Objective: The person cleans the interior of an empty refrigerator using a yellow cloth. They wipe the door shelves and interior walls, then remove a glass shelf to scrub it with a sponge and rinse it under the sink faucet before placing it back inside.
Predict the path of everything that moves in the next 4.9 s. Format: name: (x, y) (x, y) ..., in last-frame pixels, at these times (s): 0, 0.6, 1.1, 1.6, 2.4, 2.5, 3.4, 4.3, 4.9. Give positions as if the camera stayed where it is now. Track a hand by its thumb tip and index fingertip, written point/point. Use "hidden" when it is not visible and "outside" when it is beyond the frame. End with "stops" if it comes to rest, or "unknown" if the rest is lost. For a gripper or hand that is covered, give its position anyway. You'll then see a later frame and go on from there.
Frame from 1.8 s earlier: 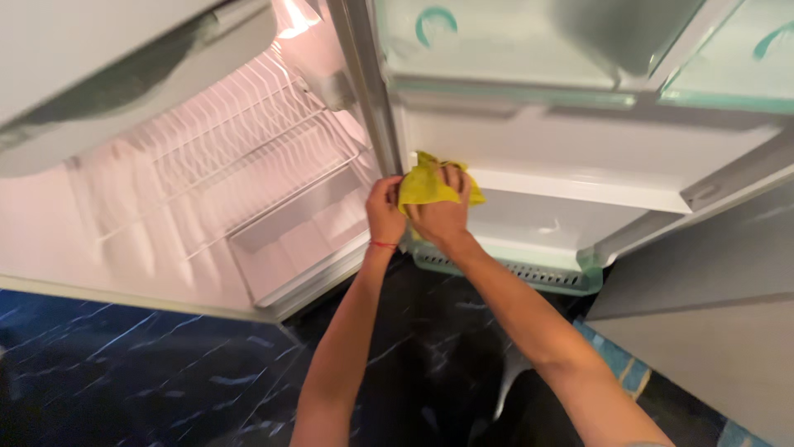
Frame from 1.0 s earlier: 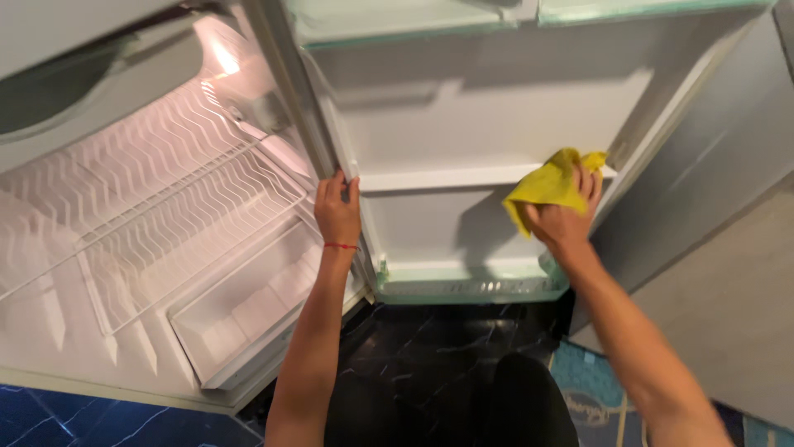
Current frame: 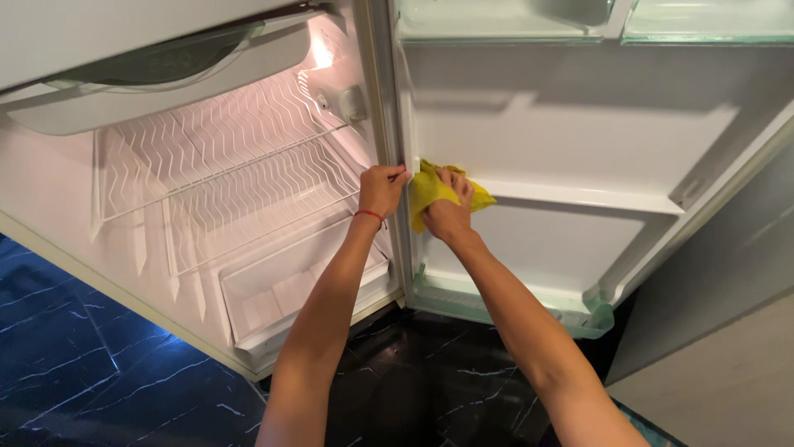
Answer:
large yellow cloth: (443, 190) (548, 205) (588, 204) (591, 204) (660, 161) (635, 151) (740, 95) (498, 134) (693, 83)
left hand: (409, 173)/(405, 166) (414, 178)/(405, 161) (553, 231)/(570, 209) (608, 244)/(599, 197) (647, 175)/(679, 148) (614, 162)/(637, 137) (715, 111)/(752, 93) (500, 140)/(501, 139) (696, 111)/(695, 106)
right hand: (425, 206)/(428, 187) (532, 215)/(539, 188) (557, 219)/(558, 198) (677, 222)/(726, 187) (657, 216)/(714, 194) (660, 213)/(717, 191) (659, 220)/(714, 190) (576, 189)/(604, 155) (588, 205)/(609, 175)

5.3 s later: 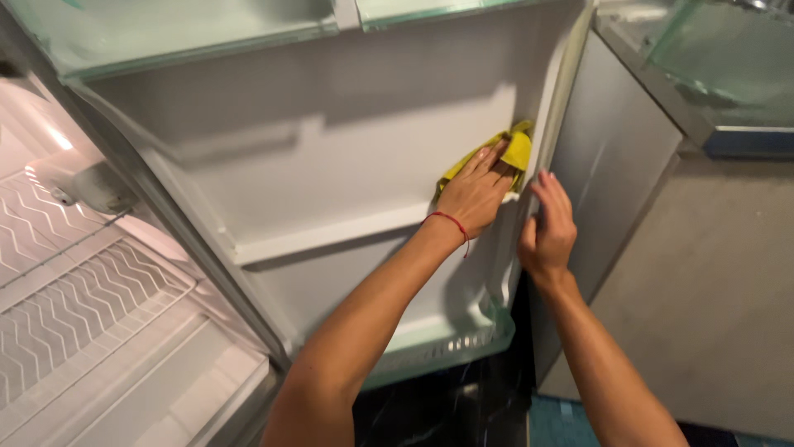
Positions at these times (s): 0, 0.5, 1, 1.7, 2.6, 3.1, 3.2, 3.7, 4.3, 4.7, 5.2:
large yellow cloth: (499, 156) (562, 76) (531, 173) (366, 232) (175, 178) (177, 213) (140, 163) (215, 259) (236, 267) (248, 267) (452, 212)
left hand: (510, 180)/(513, 174) (555, 105)/(560, 68) (512, 200)/(523, 188) (360, 244)/(370, 237) (186, 246)/(181, 201) (153, 217)/(144, 190) (150, 221)/(140, 198) (188, 245)/(180, 233) (211, 254)/(206, 230) (211, 260)/(207, 236) (241, 259)/(196, 224)
right hand: (535, 216)/(530, 184) (533, 223)/(539, 174) (541, 233)/(543, 175) (390, 265)/(369, 240) (182, 153)/(177, 137) (189, 198)/(171, 174) (154, 147)/(145, 115) (224, 244)/(207, 229) (244, 277)/(232, 255) (266, 271)/(250, 260) (464, 215)/(459, 198)

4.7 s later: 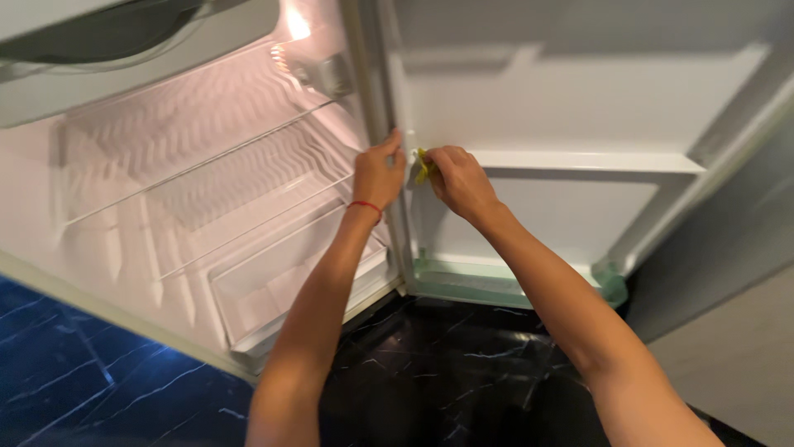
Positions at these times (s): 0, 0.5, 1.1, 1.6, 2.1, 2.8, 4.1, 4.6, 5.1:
large yellow cloth: (423, 165) (625, 166) (625, 200) (713, 226) (787, 346) outside outside hidden hidden
left hand: (400, 151)/(401, 130) (425, 156)/(403, 117) (686, 139)/(646, 138) outside unknown
right hand: (435, 173)/(428, 160) (644, 170)/(647, 152) (701, 147)/(723, 120) outside outside unknown

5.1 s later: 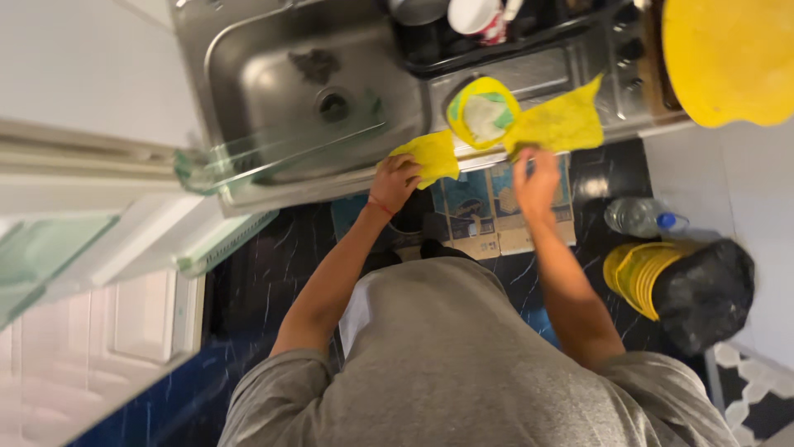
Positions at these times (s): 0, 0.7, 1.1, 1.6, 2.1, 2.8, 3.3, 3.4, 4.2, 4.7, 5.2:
small yellow sponge cloth: (428, 156) (370, 178) (287, 127) (254, 178) (287, 171) (327, 182) (385, 156) (352, 172) (219, 179) (213, 214) (225, 203)
clear green fridge door shelf: (283, 155) (283, 155) (285, 153) (295, 141) (288, 157) (304, 177) (306, 174) (305, 174) (322, 174) (316, 183) (310, 182)
left hand: (421, 176)/(420, 167) (325, 184)/(319, 177) (196, 192)/(189, 185) (212, 188)/(210, 185) (202, 201)/(197, 199) (212, 238)/(212, 236) (209, 240)/(206, 240) (211, 243)/(208, 247) (213, 230)/(209, 229) (212, 233)/(207, 230) (208, 237)/(202, 234)
right hand: (522, 155)/(521, 153) (377, 185)/(377, 181) (282, 153)/(291, 153) (220, 196)/(211, 187) (259, 184)/(254, 182) (293, 206)/(292, 201) (351, 182)/(345, 178) (323, 203)/(310, 197) (204, 204)/(196, 193) (164, 253)/(198, 232) (158, 250)/(208, 236)

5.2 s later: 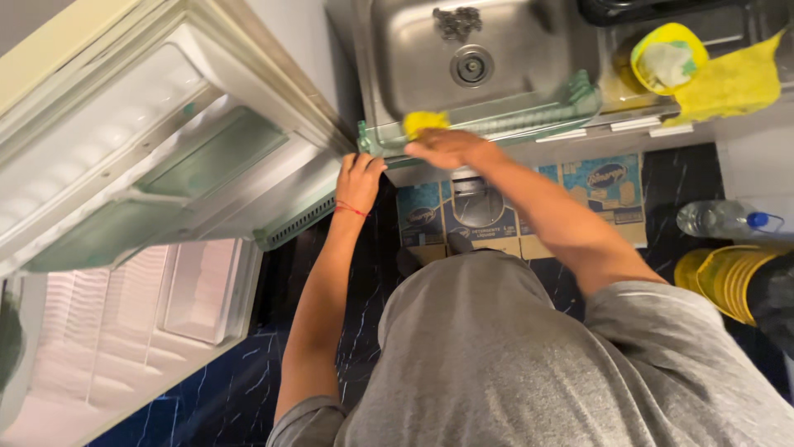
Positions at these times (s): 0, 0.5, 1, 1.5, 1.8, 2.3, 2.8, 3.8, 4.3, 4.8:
small yellow sponge cloth: (426, 124) (565, 104) (504, 96) (469, 118) (412, 136) (398, 142) (401, 133) (519, 50) (403, 133) (410, 130)
clear green fridge door shelf: (479, 125) (483, 128) (488, 126) (444, 119) (453, 116) (447, 106) (448, 103) (427, 113) (435, 101) (436, 98)
left hand: (387, 166)/(382, 162) (393, 162)/(384, 160) (399, 161)/(393, 163) (399, 144)/(395, 152) (389, 136)/(388, 152) (367, 146)/(368, 160) (366, 147)/(372, 154) (353, 147)/(357, 154) (358, 134)/(365, 143) (363, 141)/(371, 148)
right hand: (402, 145)/(414, 153) (509, 119)/(540, 126) (508, 105)/(508, 76) (469, 139)/(470, 118) (412, 167)/(399, 150) (390, 176)/(381, 156) (397, 156)/(387, 144) (511, 73)/(510, 48) (411, 157)/(398, 141) (422, 150)/(405, 140)

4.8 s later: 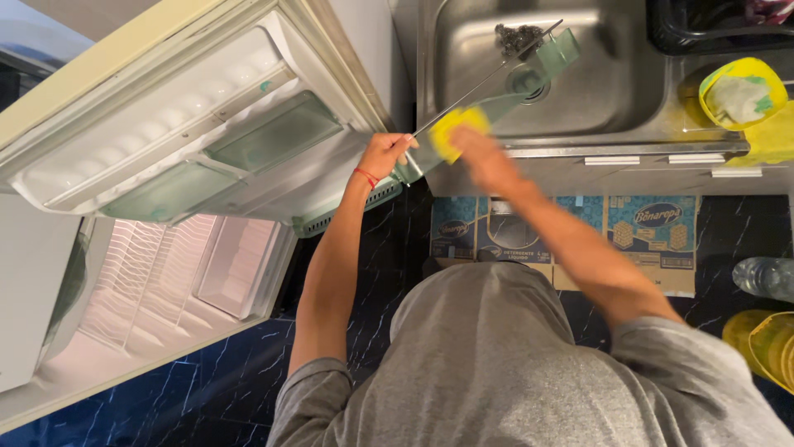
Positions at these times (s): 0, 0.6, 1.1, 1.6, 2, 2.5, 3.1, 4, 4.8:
small yellow sponge cloth: (457, 132) (459, 141) (506, 128) (500, 132) (500, 106) (454, 128) (498, 118) (441, 157) (540, 67)
clear green fridge door shelf: (486, 104) (496, 133) (491, 135) (492, 133) (484, 121) (485, 120) (473, 123) (482, 122) (460, 134)
left hand: (409, 138)/(416, 145) (427, 136)/(425, 147) (410, 131)/(408, 145) (416, 131)/(416, 139) (416, 123)/(419, 135) (426, 116)/(434, 128) (412, 126)/(416, 134) (407, 152)/(414, 158) (389, 148)/(391, 162)
right hand: (465, 152)/(450, 141) (456, 115)/(446, 121) (503, 104)/(514, 116) (474, 107)/(496, 120) (515, 118)/(508, 102) (462, 153)/(454, 131) (494, 140)/(497, 116) (440, 179)/(421, 170) (537, 102)/(544, 67)

